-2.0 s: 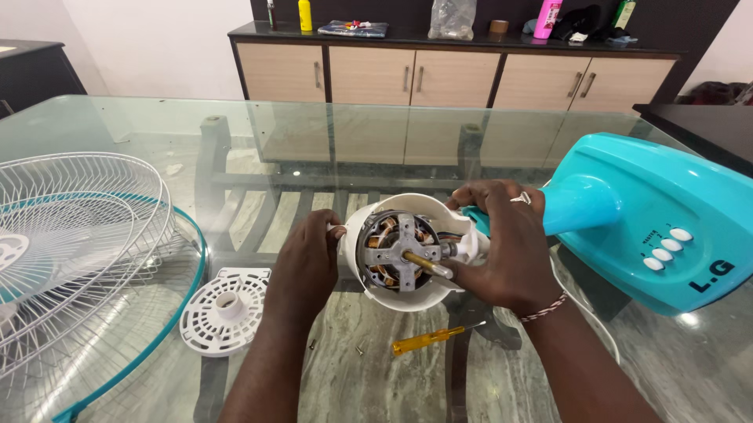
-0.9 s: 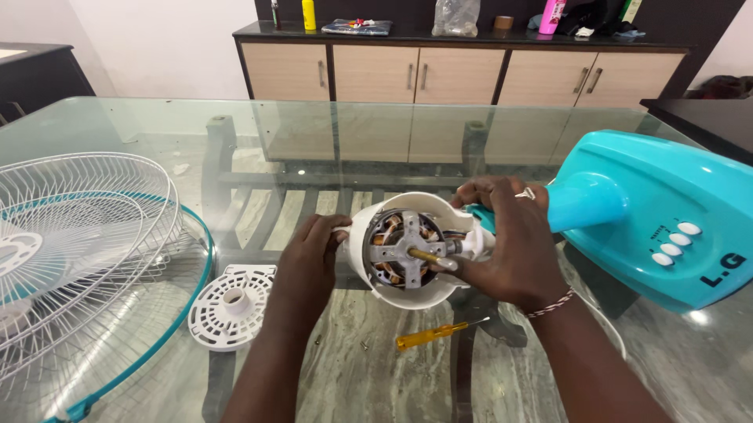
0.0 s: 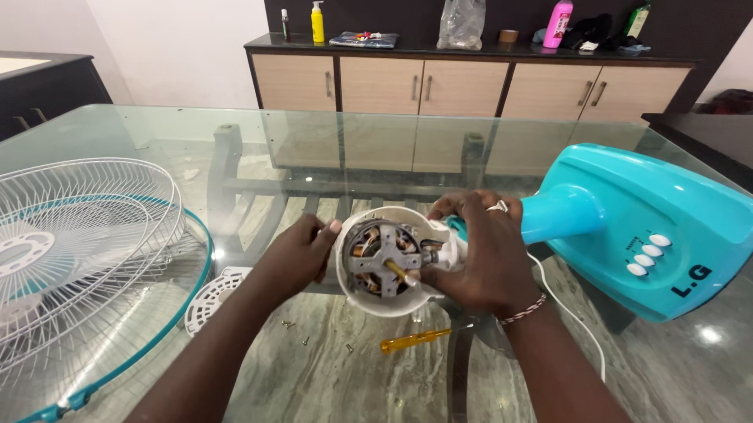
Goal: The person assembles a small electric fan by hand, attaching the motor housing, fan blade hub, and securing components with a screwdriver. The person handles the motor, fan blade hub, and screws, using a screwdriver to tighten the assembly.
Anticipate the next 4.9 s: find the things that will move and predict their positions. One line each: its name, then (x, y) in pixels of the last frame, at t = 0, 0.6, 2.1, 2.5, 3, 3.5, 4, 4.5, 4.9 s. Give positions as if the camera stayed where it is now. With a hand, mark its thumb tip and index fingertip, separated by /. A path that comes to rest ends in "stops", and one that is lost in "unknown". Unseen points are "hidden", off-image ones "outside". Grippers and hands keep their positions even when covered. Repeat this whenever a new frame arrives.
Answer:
teal table fan body with motor: (567, 214) (563, 212) (566, 214) (557, 203) (566, 210) (558, 206) (548, 199) (555, 194) (538, 192)
white plastic motor housing: (391, 261) (386, 258) (378, 251) (379, 255) (383, 241) (381, 248) (386, 260) (383, 223) (372, 229)
left hand: (333, 226)/(324, 249) (328, 226)/(319, 227) (328, 201)/(325, 226) (327, 222)/(332, 249) (344, 214)/(340, 211) (339, 206)/(331, 223) (341, 212)/(332, 251) (335, 217)/(329, 225) (328, 221)/(328, 250)
right hand: (414, 279)/(438, 211) (411, 275)/(437, 205) (404, 286)/(440, 187) (409, 290)/(429, 196) (411, 279)/(446, 185) (421, 283)/(428, 206) (415, 267)/(411, 212) (399, 205)/(418, 178) (386, 204)/(400, 190)

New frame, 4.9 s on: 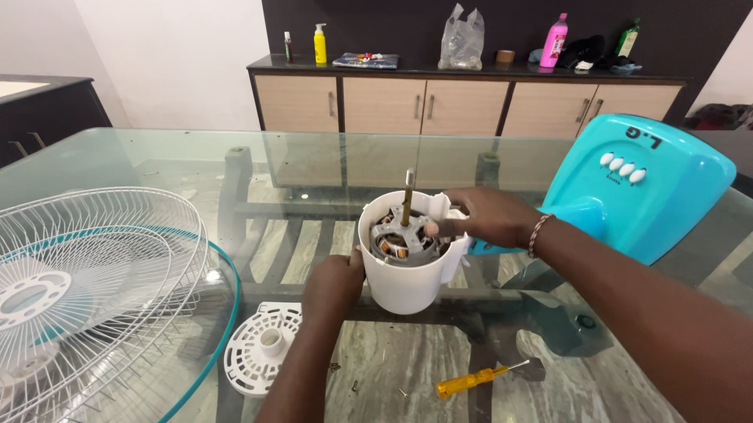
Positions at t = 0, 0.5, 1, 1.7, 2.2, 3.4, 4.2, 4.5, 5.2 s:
teal table fan body with motor: (581, 216) (591, 215) (577, 217) (573, 212) (557, 210) (563, 201) (554, 199) (549, 201) (524, 182)
white plastic motor housing: (407, 256) (413, 246) (404, 241) (406, 269) (397, 270) (414, 263) (408, 259) (402, 257) (419, 259)
small white oscillation knob: hidden (367, 257) (358, 250) (357, 247) hidden hidden (356, 247) (356, 242) (367, 239)
left hand: (358, 248)/(357, 278) (368, 258)/(365, 252) (358, 247)/(354, 250) (354, 238)/(347, 243) (333, 237)/(336, 249) (360, 237)/(361, 263) (362, 248)/(356, 244) (349, 250)/(351, 243) (367, 234)/(369, 261)
right hand: (429, 233)/(434, 216) (431, 216)/(428, 206) (466, 206)/(485, 192) (496, 222)/(473, 210) (449, 232)/(448, 224) (488, 200)/(470, 225) (462, 227)/(453, 233) (455, 228)/(451, 234) (462, 216)/(443, 227)

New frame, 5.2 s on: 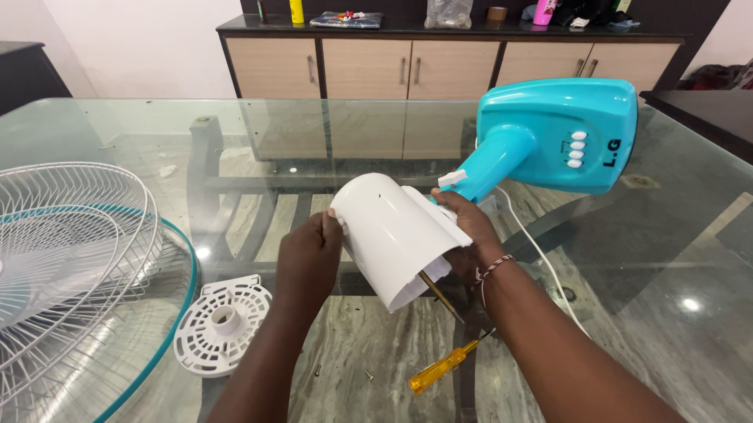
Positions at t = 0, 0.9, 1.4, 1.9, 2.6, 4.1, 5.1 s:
teal table fan body with motor: (504, 150) (497, 146) (488, 141) (493, 141) (487, 139) (478, 141) (474, 144)
white plastic motor housing: (392, 235) (397, 231) (396, 234) (397, 232) (397, 232) (397, 234) (409, 224)
small white oscillation knob: (333, 215) (349, 224) (347, 229) (350, 226) (347, 229) (348, 234) (352, 242)
left hand: (333, 210)/(336, 238) (348, 233)/(341, 230) (341, 220)/(336, 242) (353, 228)/(340, 243) (350, 233)/(342, 244) (340, 249)/(336, 255) (362, 262)/(345, 216)
right hand: (438, 189)/(419, 200) (439, 185)/(435, 194) (433, 184)/(429, 195) (436, 184)/(431, 195) (433, 184)/(431, 192) (425, 188)/(418, 196) (368, 231)/(349, 258)

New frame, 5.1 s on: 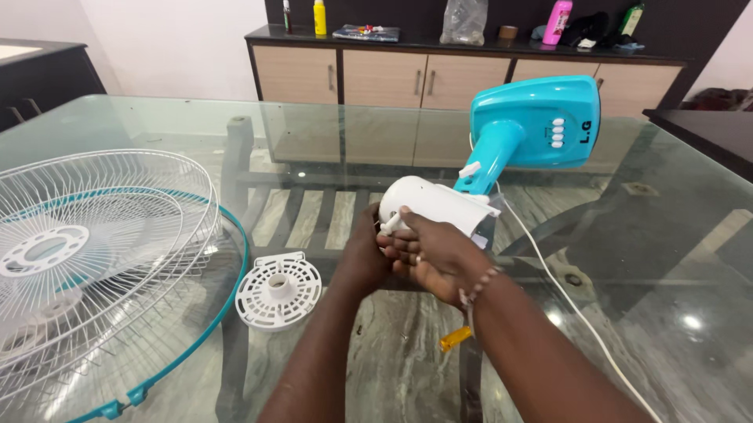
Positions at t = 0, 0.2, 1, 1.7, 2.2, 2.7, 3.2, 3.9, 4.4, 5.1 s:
white plastic motor housing: (438, 211) (439, 219) (440, 229) (437, 226) stops
left hand: (393, 245)/(380, 205) (380, 224)/(385, 207) (386, 235)/(389, 203) (373, 233)/(383, 204) (379, 241)/(382, 198) (373, 212)/(382, 194) (368, 203)/(380, 210) (369, 201)/(378, 209) (365, 197)/(373, 205) (372, 203)/(371, 197)
right hand: (405, 214)/(387, 237) (394, 214)/(379, 227) (394, 225)/(386, 233) (394, 221)/(382, 228) (392, 223)/(381, 229) (390, 223)/(379, 229) (388, 218)/(380, 232) (388, 216)/(383, 230) (387, 224)/(377, 229) (387, 226)/(376, 231)

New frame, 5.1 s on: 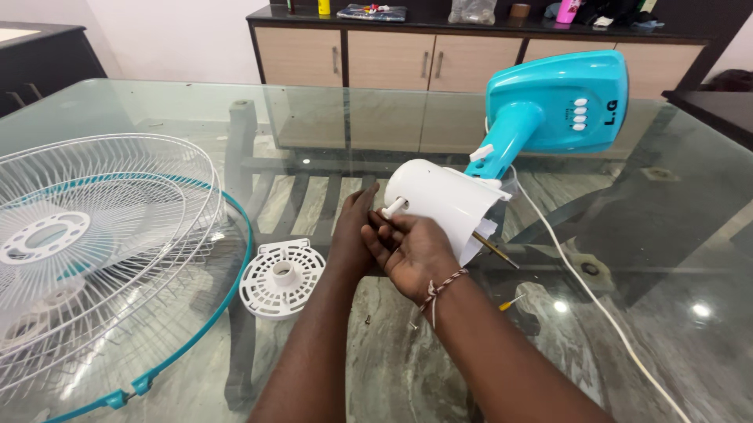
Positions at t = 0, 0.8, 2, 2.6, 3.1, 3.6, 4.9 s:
left hand: (377, 185)/(376, 179) (369, 191)/(374, 186) (360, 194)/(367, 189) (386, 207)/(383, 220) (390, 221)/(383, 200) (396, 220)/(384, 204) (433, 243)/(366, 168)
right hand: (393, 209)/(382, 215) (394, 208)/(383, 215) (387, 213)/(375, 217) (401, 236)/(391, 244) (450, 208)/(459, 185) (437, 205)/(451, 177) (483, 195)/(472, 209)

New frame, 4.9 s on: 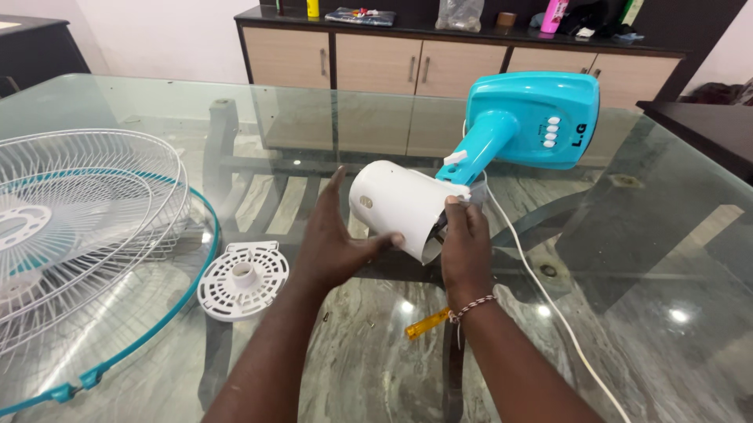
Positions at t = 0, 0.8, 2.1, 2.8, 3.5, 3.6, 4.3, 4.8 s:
teal table fan body with motor: (487, 136) (491, 136) (511, 134) (473, 138) (461, 137) stops
white plastic motor housing: (404, 208) (410, 203) (405, 195) (309, 172) stops
left hand: (401, 244)/(338, 169) (428, 245)/(365, 161) (422, 249)/(366, 161) (352, 185)/(261, 168) (349, 199)/(269, 165) (354, 197)/(275, 161) (297, 170)/(315, 181) (416, 349)/(356, 251)
right hand: (452, 199)/(443, 213) (468, 204)/(459, 206) (471, 167)/(462, 176) (458, 173)/(451, 181) (447, 176)/(441, 188) stops

